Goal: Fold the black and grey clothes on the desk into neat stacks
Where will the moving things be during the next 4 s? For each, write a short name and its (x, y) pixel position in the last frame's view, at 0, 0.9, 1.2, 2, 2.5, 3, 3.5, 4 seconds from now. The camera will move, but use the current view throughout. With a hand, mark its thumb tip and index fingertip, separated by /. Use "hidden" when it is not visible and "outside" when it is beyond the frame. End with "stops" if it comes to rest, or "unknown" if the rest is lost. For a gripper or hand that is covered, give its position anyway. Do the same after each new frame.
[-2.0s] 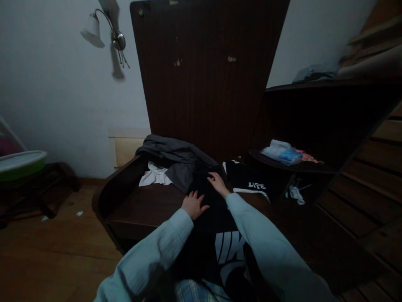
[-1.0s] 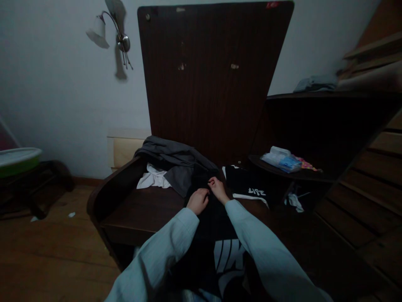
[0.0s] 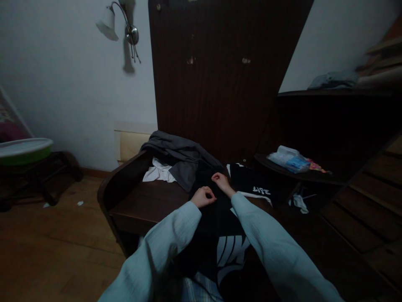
left hand: (216, 199)/(214, 200) (214, 205)/(216, 199) (216, 206)/(216, 202) (218, 206)/(219, 199) (217, 206)/(218, 199) (218, 206)/(218, 199) (215, 196)/(215, 189) (212, 189)/(214, 187)
right hand: (213, 179)/(212, 180) (215, 185)/(212, 183) (212, 180)/(211, 178) (203, 181)/(198, 176) (204, 176)/(202, 171) (215, 174)/(214, 171) (211, 192)/(208, 185) (209, 202)/(210, 189)

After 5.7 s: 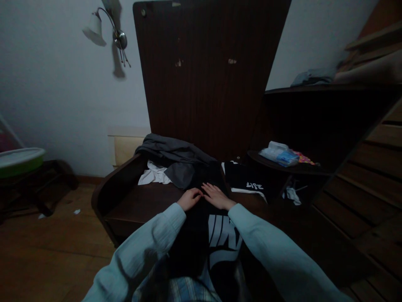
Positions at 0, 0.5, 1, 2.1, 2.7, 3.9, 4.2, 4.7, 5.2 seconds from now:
black shirt with white Nike logo: (207, 221) (208, 220) (209, 221) (210, 216) (212, 216) (211, 219) (214, 217) (216, 211) (211, 203)
left hand: (200, 196)/(204, 197) (206, 209)/(211, 201) (210, 224)/(222, 212) (224, 245)/(245, 232) (210, 223)/(204, 223) (199, 214)/(201, 213) (212, 220)/(216, 209) (215, 201)/(217, 194) (212, 193)/(214, 187)

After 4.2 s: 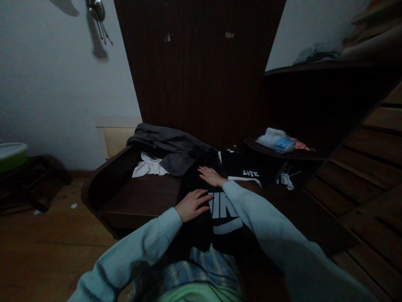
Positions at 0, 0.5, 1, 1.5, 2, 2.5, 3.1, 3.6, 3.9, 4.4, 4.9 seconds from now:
black shirt with white Nike logo: (210, 206) (213, 199) (207, 193) (206, 194) (205, 196) stops
left hand: (208, 209)/(213, 198) (212, 190)/(213, 183) (209, 183)/(210, 176) (204, 192)/(203, 182) (204, 215)/(206, 206) (212, 216)/(212, 206) (203, 224)/(208, 211) (200, 231)/(206, 211) (198, 231)/(209, 212) (202, 235)/(212, 216) (201, 235)/(213, 221)
right hand: (200, 176)/(198, 170) (203, 170)/(200, 165) (215, 203)/(213, 199) (223, 235)/(214, 212) (222, 224)/(223, 223) (223, 216)/(225, 217) (217, 231)/(213, 228) (215, 228)/(210, 229) (215, 217)/(211, 221) (204, 182)/(202, 181) (203, 178)/(202, 180)

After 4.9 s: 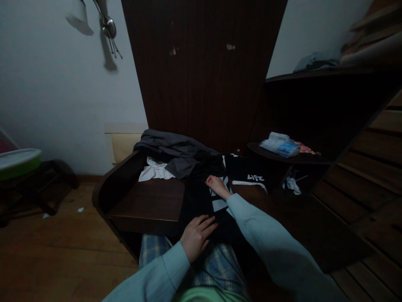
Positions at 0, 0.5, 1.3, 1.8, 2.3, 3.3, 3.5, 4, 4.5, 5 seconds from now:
black shirt with white Nike logo: (208, 201) (209, 201) (208, 200) (208, 203) (208, 205) (209, 208) (212, 220) (214, 193) (210, 191) (210, 189)
left hand: (206, 240)/(218, 226) (205, 240)/(218, 224) (206, 238)/(219, 226) (206, 240)/(220, 228) (179, 245)/(195, 220) (178, 246)/(186, 237) (180, 260)/(187, 252) unknown
right hand: (207, 183)/(207, 184) (207, 183)/(206, 179) (206, 181)/(205, 177) (195, 185)/(195, 176) (201, 191)/(198, 180) (247, 245)/(232, 241) (251, 260)/(242, 253) (239, 187)/(237, 189) (231, 193)/(228, 191) (235, 187)/(235, 186)

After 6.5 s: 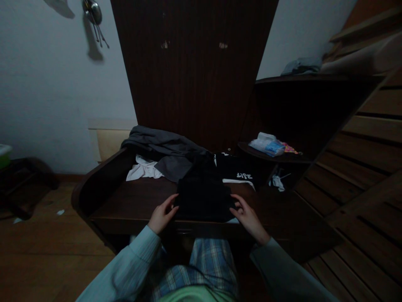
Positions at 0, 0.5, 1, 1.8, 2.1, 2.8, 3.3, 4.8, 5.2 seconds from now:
left hand: (178, 207)/(178, 195) (186, 183)/(181, 173) (182, 178)/(183, 176) (183, 178)/(183, 177) (182, 178)/(183, 177) (181, 178)/(183, 178) (182, 178)/(184, 178) (180, 179)/(182, 176) (184, 178)/(186, 173)
right hand: (230, 208)/(230, 197) (227, 192)/(224, 189) (224, 190)/(222, 186) (222, 191)/(219, 188) (222, 191)/(219, 188) (222, 191)/(219, 188) (222, 191)/(218, 189) (222, 190)/(219, 184) (229, 183)/(226, 180)

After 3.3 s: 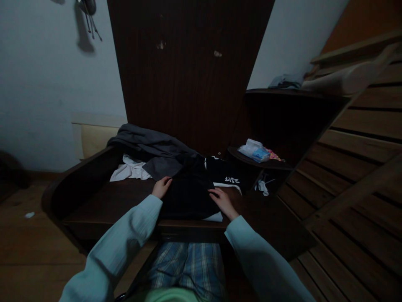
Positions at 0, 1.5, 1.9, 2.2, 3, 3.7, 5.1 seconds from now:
left hand: (171, 180)/(173, 180) (169, 181)/(171, 178) (173, 180)/(175, 175) (185, 185)/(185, 182) (189, 182)/(188, 181) (187, 181)/(188, 181) (191, 182)/(193, 182)
right hand: (210, 194)/(206, 192) (210, 194)/(208, 187) (217, 187)/(214, 183) (197, 187)/(196, 182) (196, 186)/(196, 184) (194, 184)/(195, 182) (194, 181)/(194, 182)

